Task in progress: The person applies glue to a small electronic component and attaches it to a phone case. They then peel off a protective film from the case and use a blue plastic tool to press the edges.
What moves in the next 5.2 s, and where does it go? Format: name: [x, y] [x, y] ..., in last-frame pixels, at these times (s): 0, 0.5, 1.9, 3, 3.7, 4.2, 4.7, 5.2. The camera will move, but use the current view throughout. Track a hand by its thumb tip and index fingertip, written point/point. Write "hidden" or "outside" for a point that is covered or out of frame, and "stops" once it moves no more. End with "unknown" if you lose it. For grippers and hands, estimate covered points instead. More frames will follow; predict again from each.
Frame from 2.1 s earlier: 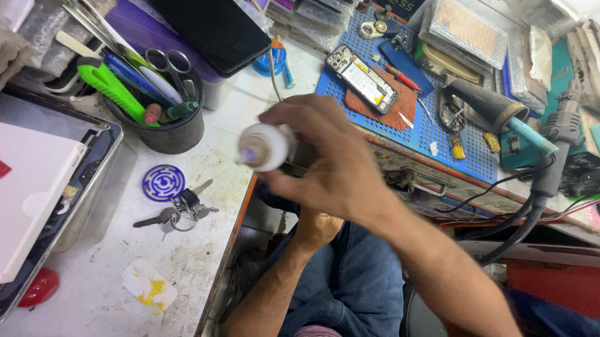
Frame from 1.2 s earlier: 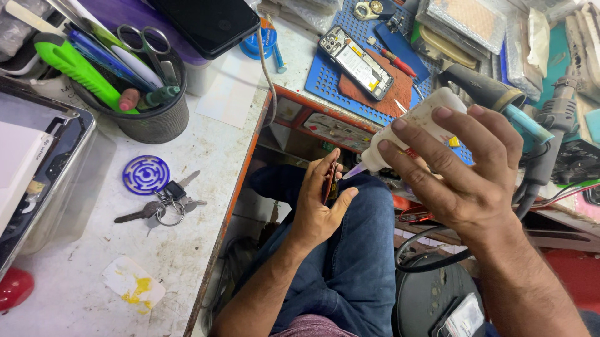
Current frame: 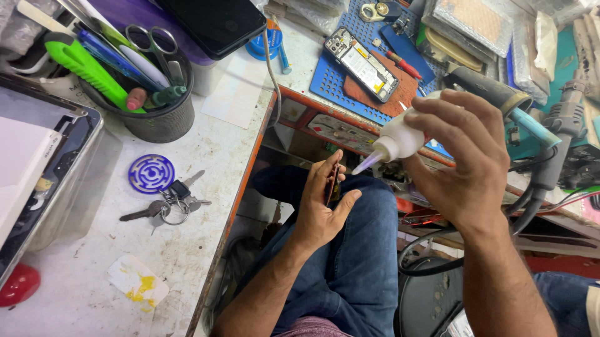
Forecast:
white squeeze bottle with purple nozzle: [405, 137] [178, 271] [176, 263] stops
orange and black phone back cover: [332, 183] [331, 185] [342, 199] stops
left hand: [360, 193]/[340, 152] [356, 191]/[336, 153] [355, 203]/[350, 168] [358, 205]/[353, 173] [356, 208]/[354, 174] [356, 208]/[352, 175] [355, 205]/[351, 175] [356, 202]/[350, 174]
right hand: [396, 147]/[405, 117] [174, 304]/[185, 233] [345, 198]/[344, 211] [350, 204]/[350, 217] [352, 206]/[351, 218] [351, 206]/[351, 219] [350, 205]/[350, 217] [349, 203]/[347, 215]

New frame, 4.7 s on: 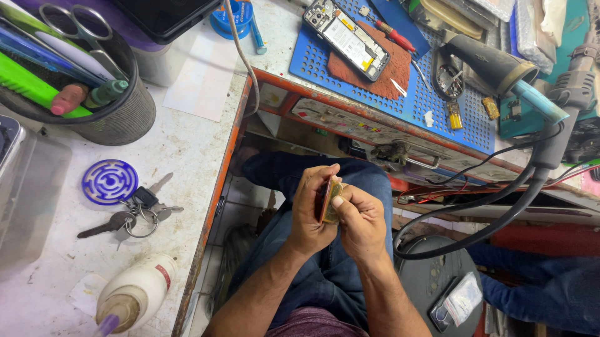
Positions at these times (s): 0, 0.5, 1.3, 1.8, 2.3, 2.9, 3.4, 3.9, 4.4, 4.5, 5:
orange and black phone back cover: [330, 199] [328, 199] [336, 207] [343, 198] [347, 206] [349, 210] [348, 214] [347, 215] [338, 202] [333, 208] [328, 208]
left hand: [344, 200]/[337, 168] [344, 197]/[337, 167] [342, 228]/[361, 193] [350, 226]/[365, 178] [351, 228]/[370, 185] [355, 220]/[366, 181] [361, 219]/[365, 177] [361, 220]/[364, 180] [354, 218]/[357, 192] [351, 221]/[349, 198] [348, 224]/[335, 189]
right hand: [338, 200]/[338, 213] [337, 197]/[335, 210] [348, 199]/[346, 177] [350, 210]/[353, 201] [350, 218]/[354, 210] [355, 211]/[365, 203] [351, 215]/[358, 214] [353, 216]/[359, 216] [375, 221]/[411, 199] [385, 216]/[416, 191] [385, 207]/[400, 186]

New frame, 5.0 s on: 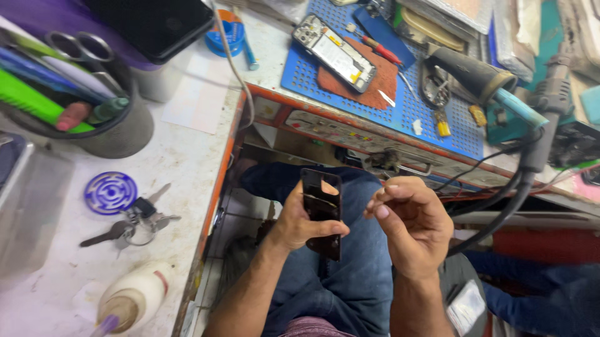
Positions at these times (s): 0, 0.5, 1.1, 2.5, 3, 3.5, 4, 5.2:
orange and black phone back cover: [322, 213] [322, 202] [320, 209] [327, 234] [326, 241] [328, 240] [331, 245] [338, 247]
thin white and yellow pry card: [86, 300] [86, 300] hidden [354, 245] [368, 243] [364, 242] [364, 248] [360, 240]
left hand: [342, 227]/[330, 194] [346, 216]/[326, 176] [344, 220]/[326, 179] [354, 248]/[329, 208] [351, 248]/[330, 212] [353, 246]/[333, 219] [356, 250]/[333, 223] [360, 252]/[339, 226]
right hand: [375, 209]/[387, 189] [180, 244]/[126, 225] outside [368, 246]/[371, 241] [378, 241]/[386, 239] [375, 242]/[382, 239] [376, 245]/[381, 246] [366, 239]/[371, 240]

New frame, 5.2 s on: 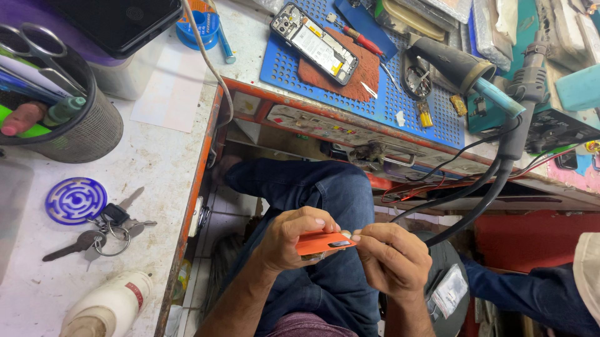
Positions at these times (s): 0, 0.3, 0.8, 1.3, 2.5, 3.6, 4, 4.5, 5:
white squeeze bottle with purple nozzle: [108, 306] [108, 306] [108, 306] [108, 306] [108, 306] [83, 328] [352, 136] [351, 130] [357, 131]
orange and black phone back cover: [324, 244] [323, 238] [327, 246] [324, 238] [330, 214] [259, 191] stops
thin white and yellow pry card: [346, 236] [344, 237] [342, 238] [339, 240] [347, 219] [274, 165] stops
left hand: [347, 248]/[323, 223] [346, 242]/[324, 216] [344, 250]/[325, 223] [345, 243]/[327, 211] [344, 234]/[320, 182] [214, 198]/[279, 176] stops
right hand: [352, 235]/[357, 236] [347, 234]/[351, 232] [354, 242]/[360, 239] [351, 241]/[355, 236] [358, 224]/[359, 214] outside/[85, 294] [369, 144]/[345, 118] [360, 138]/[331, 126] [368, 139]/[341, 128]

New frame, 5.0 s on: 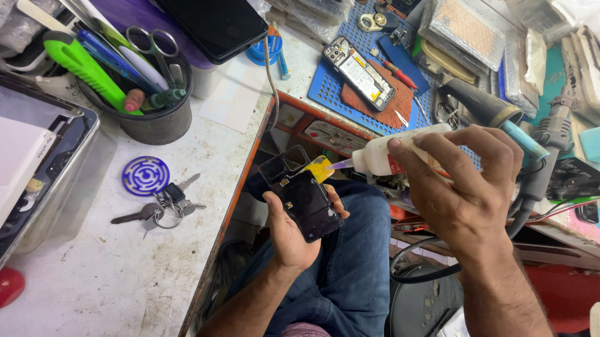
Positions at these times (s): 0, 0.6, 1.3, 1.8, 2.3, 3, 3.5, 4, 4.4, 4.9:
white squeeze bottle with purple nozzle: [401, 152] [189, 296] [137, 300] stops
orange and black phone back cover: [301, 194] [320, 194] [337, 206] [344, 211] [348, 216] [344, 228] [343, 227] [343, 219] stops
thin white and yellow pry card: [319, 169] [341, 177] [360, 198] [362, 211] [362, 216] [358, 227] stops
left hand: [261, 194]/[321, 181] [280, 193]/[343, 190] [302, 204]/[353, 195] [317, 206]/[360, 218] [343, 232]/[366, 221] [355, 262]/[361, 235] [360, 258]/[361, 232] [361, 252]/[358, 239] [361, 254]/[357, 239] [366, 263]/[368, 226]
right hand: [411, 159]/[392, 145] [195, 324]/[189, 260] [373, 202]/[374, 183] [377, 217]/[378, 208] [378, 219]/[379, 208] [371, 229]/[372, 225] [370, 228]/[370, 224] [368, 228]/[367, 222] [367, 231]/[365, 223] [374, 230]/[371, 219]

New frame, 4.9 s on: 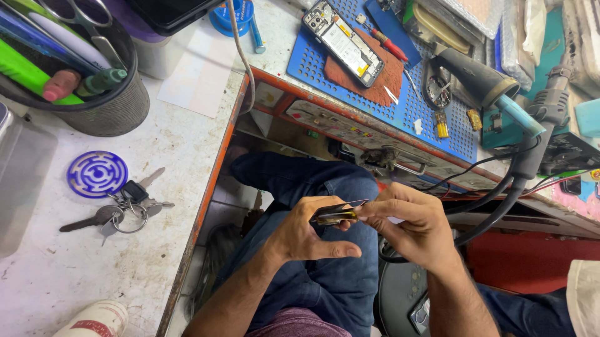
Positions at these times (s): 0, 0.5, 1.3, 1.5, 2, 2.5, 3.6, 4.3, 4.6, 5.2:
orange and black phone back cover: [336, 213] [339, 216] [340, 207] [339, 207] [342, 209] [340, 210] [342, 208] [341, 205] [341, 205] [342, 200]
left hand: [357, 257]/[359, 215] [361, 258]/[354, 220] [362, 255]/[356, 220] [362, 254]/[360, 216] [365, 257]/[356, 218] [364, 256]/[357, 219] [366, 255]/[360, 212] [365, 253]/[357, 215] [364, 251]/[359, 204] [364, 248]/[362, 202]
right hand: [366, 220]/[362, 210] [361, 222]/[358, 210] [359, 213]/[360, 207] [359, 211]/[360, 204] [362, 213]/[362, 206] [361, 216]/[359, 208] [360, 213]/[361, 208] [361, 212]/[360, 206] [360, 211]/[359, 205] [357, 209]/[360, 201]

